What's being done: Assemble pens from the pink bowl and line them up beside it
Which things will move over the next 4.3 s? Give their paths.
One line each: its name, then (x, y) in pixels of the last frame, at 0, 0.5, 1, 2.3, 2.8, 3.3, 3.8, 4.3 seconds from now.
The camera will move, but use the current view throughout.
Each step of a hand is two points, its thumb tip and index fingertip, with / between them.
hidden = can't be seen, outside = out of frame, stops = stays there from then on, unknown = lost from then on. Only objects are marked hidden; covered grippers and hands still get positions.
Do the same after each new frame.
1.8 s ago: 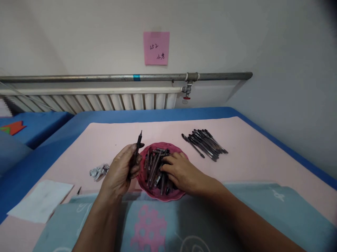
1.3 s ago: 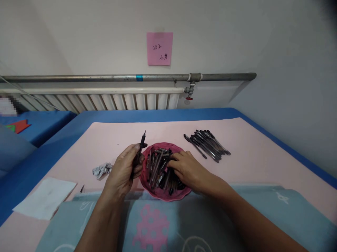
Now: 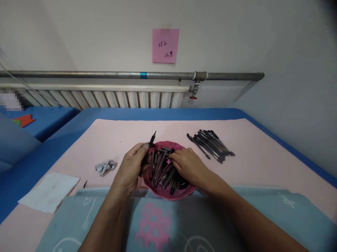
black pen: (148, 149) (153, 150) (155, 151) (164, 160) (168, 158) stops
left hand: (151, 144)/(151, 150) (156, 146)/(155, 152) (159, 148)/(158, 153) (169, 160)/(168, 163) (173, 157)/(170, 165) stops
right hand: (174, 160)/(172, 162) (170, 157)/(167, 160) (173, 152)/(171, 153) (171, 164)/(165, 163) (185, 141)/(184, 140) (178, 148)/(178, 148) (177, 147)/(179, 148) (179, 148)/(177, 146)

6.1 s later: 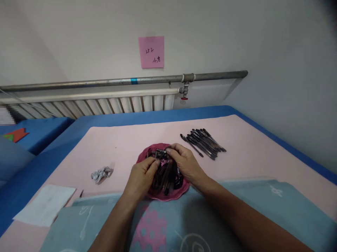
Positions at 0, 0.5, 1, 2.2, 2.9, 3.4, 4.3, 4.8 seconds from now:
black pen: (158, 159) (150, 155) (149, 158) (157, 154) hidden hidden hidden hidden
black pen cap: hidden hidden (173, 146) (161, 145) hidden hidden hidden hidden
left hand: (159, 161)/(161, 168) (150, 157)/(154, 163) (152, 160)/(154, 166) (153, 157)/(156, 153) (150, 154)/(150, 149) (165, 174)/(167, 176) (165, 176)/(161, 173) (163, 172)/(161, 174)
right hand: (167, 149)/(166, 153) (164, 172)/(160, 169) (174, 150)/(168, 147) (165, 155)/(161, 151) (203, 137)/(200, 140) (195, 140)/(193, 141) (187, 143)/(184, 145) (185, 145)/(181, 146)

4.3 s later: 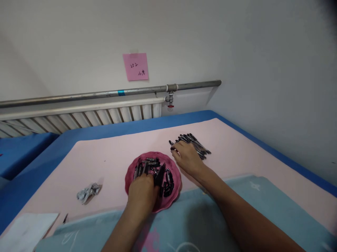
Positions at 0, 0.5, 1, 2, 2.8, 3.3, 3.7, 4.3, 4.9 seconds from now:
translucent pen barrel: hidden (154, 176) (153, 175) (149, 167) (151, 168) (152, 172) (154, 175) (152, 176) (136, 170)
pen ink refill: hidden hidden hidden (169, 154) (170, 155) (173, 155) (168, 160) (158, 166) hidden
left hand: (155, 185)/(152, 182) (152, 181)/(152, 184) (154, 176)/(155, 180) (149, 169)/(153, 163) (151, 173)/(157, 166) (150, 174)/(155, 169) (153, 177)/(156, 174) (154, 176)/(154, 175) (139, 164)/(138, 166)
right hand: (173, 150)/(171, 151) (172, 151)/(169, 153) (163, 166)/(160, 167) (178, 146)/(178, 151) (178, 148)/(177, 153) (179, 150)/(178, 155) (173, 156)/(171, 159) (170, 155)/(167, 148) (170, 178)/(171, 182)

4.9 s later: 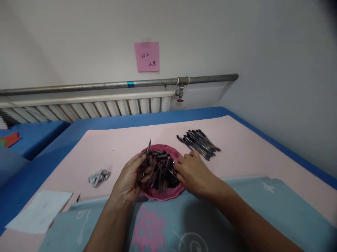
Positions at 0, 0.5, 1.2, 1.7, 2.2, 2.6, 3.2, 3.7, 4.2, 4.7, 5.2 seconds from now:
translucent pen barrel: (146, 160) (145, 156) (147, 157) (148, 157) (148, 157) (147, 156) (147, 156) (142, 158) (147, 157) (147, 157) (140, 155)
right hand: (178, 171)/(179, 175) (176, 171)/(174, 177) (165, 171)/(160, 167) (165, 167)/(162, 164) (165, 169)/(159, 163) (165, 169)/(159, 161) (167, 166)/(162, 160) (179, 158)/(175, 158) (178, 161)/(174, 162) (179, 161)/(176, 163) (172, 170)/(168, 175)

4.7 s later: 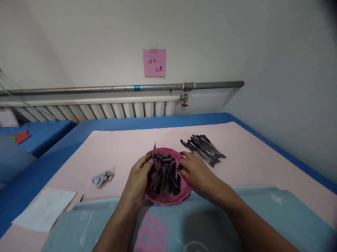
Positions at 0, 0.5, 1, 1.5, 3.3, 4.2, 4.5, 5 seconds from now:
translucent pen barrel: (152, 160) (145, 158) (146, 157) (154, 160) (159, 164) stops
left hand: (156, 158)/(157, 157) (151, 156)/(151, 155) (150, 157)/(151, 154) (158, 161)/(160, 158) (162, 163)/(165, 168) unknown
right hand: (182, 166)/(180, 168) (176, 175)/(172, 179) (160, 187)/(158, 189) (176, 157)/(170, 151) (172, 162)/(173, 153) (166, 169)/(165, 158) (182, 155)/(180, 152) (182, 170)/(180, 172)

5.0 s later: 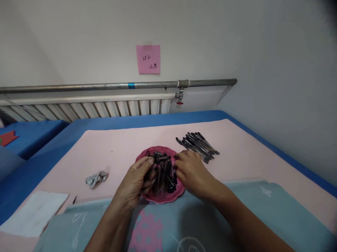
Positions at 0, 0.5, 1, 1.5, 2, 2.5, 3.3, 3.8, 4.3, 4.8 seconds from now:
translucent pen barrel: (153, 163) (155, 163) (155, 163) (154, 162) (155, 163) (158, 166) (163, 165) stops
left hand: (155, 157)/(153, 165) (159, 160)/(158, 166) (158, 160)/(157, 166) (158, 160)/(157, 166) (160, 161)/(159, 168) (162, 164)/(157, 169) (166, 165)/(161, 177) (168, 166)/(162, 179) (167, 167)/(167, 178) (165, 166)/(164, 177)
right hand: (177, 167)/(175, 170) (175, 173)/(173, 173) (176, 168)/(173, 169) (179, 164)/(175, 163) (175, 163)/(172, 162) (167, 166)/(162, 164) (176, 154)/(173, 154) (173, 160)/(172, 160) stops

